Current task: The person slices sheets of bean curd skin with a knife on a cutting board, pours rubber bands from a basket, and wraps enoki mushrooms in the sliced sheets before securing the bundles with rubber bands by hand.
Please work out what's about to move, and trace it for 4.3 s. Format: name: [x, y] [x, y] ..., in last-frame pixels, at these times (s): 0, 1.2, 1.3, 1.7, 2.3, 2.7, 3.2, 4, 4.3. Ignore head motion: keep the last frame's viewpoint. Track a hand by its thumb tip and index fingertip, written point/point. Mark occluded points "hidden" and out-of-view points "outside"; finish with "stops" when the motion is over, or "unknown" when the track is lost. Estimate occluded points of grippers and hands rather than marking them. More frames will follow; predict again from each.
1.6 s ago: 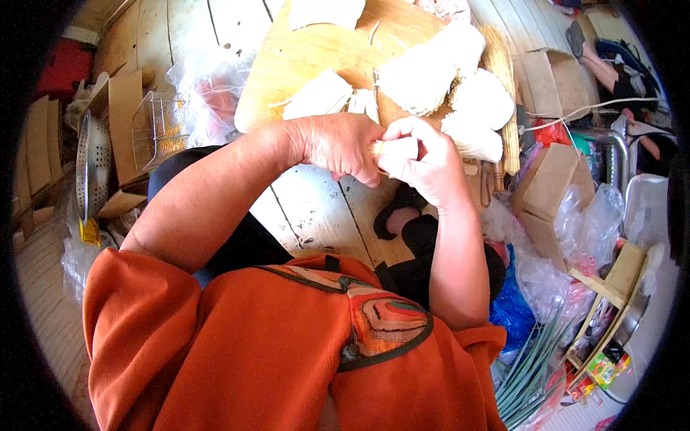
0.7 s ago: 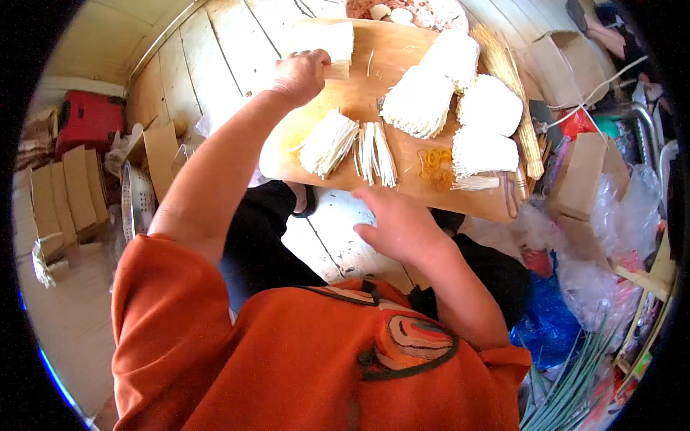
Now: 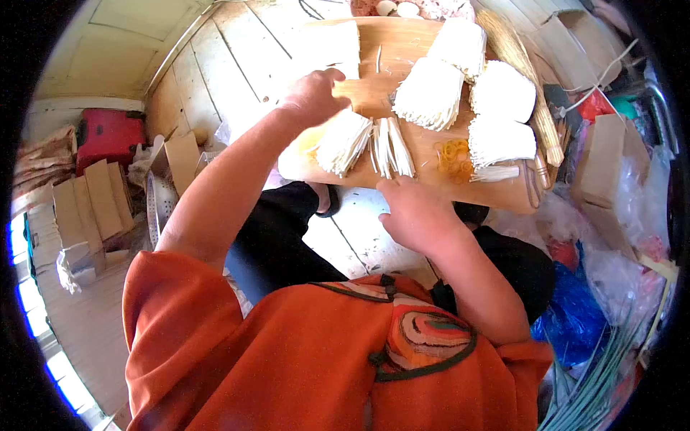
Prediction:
stack of fringed bean curd sheets: [343, 142] [361, 161] [359, 161] [342, 151] [324, 146] [323, 127] [333, 145] [325, 134] [325, 134]
fringed bean curd sheet: hidden hidden hidden [392, 164] [394, 156] [384, 157] [412, 152] [413, 153] [389, 163]
left hand: [345, 104]/[337, 79] [376, 166]/[380, 130] [372, 165]/[377, 136] [343, 159]/[347, 137] [348, 128]/[334, 101] [380, 160]/[376, 149] [331, 141]/[320, 141] [372, 131]/[364, 135] [408, 164]/[415, 158]
right hand: [387, 215]/[389, 195] [374, 169]/[374, 169] [375, 167]/[379, 170] [388, 169]/[394, 171] [394, 153]/[388, 152] [383, 162]/[378, 154] [408, 165]/[404, 165] [401, 150]/[397, 151] [377, 174]/[373, 169]

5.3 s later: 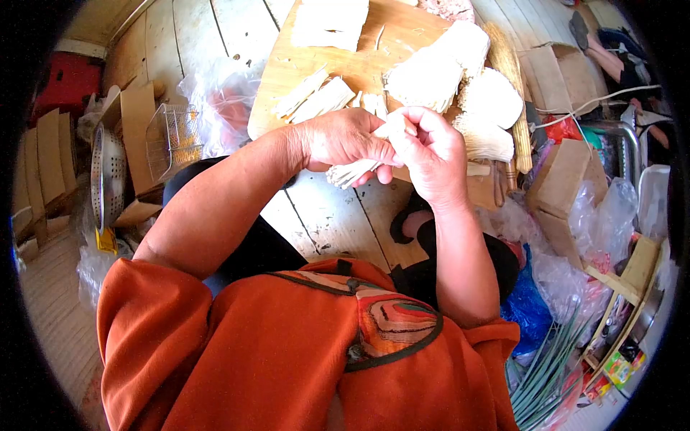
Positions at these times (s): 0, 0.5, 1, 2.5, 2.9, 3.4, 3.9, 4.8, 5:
fringed bean curd sheet: [379, 142] [386, 123] [392, 132] [387, 107] [386, 105] [377, 91] [394, 113] [386, 93] [384, 94]
yellow rubber band: hidden hidden hidden [420, 138] [406, 136] [394, 134] [402, 132] [392, 139] [389, 123]
left hand: [405, 156]/[397, 162] [396, 161]/[392, 154] [390, 168]/[390, 152] [403, 133]/[399, 124] [399, 135]/[396, 128] [397, 121]/[397, 114] [404, 149]/[399, 140] [390, 128]/[390, 118] [392, 123]/[391, 115]
right hand: [394, 131]/[390, 116] [392, 137]/[390, 109] [389, 138]/[388, 123] [425, 143]/[425, 139] [416, 136]/[414, 135] [409, 131]/[403, 135] [407, 132]/[396, 135] [419, 139]/[408, 142] [412, 141]/[391, 130]

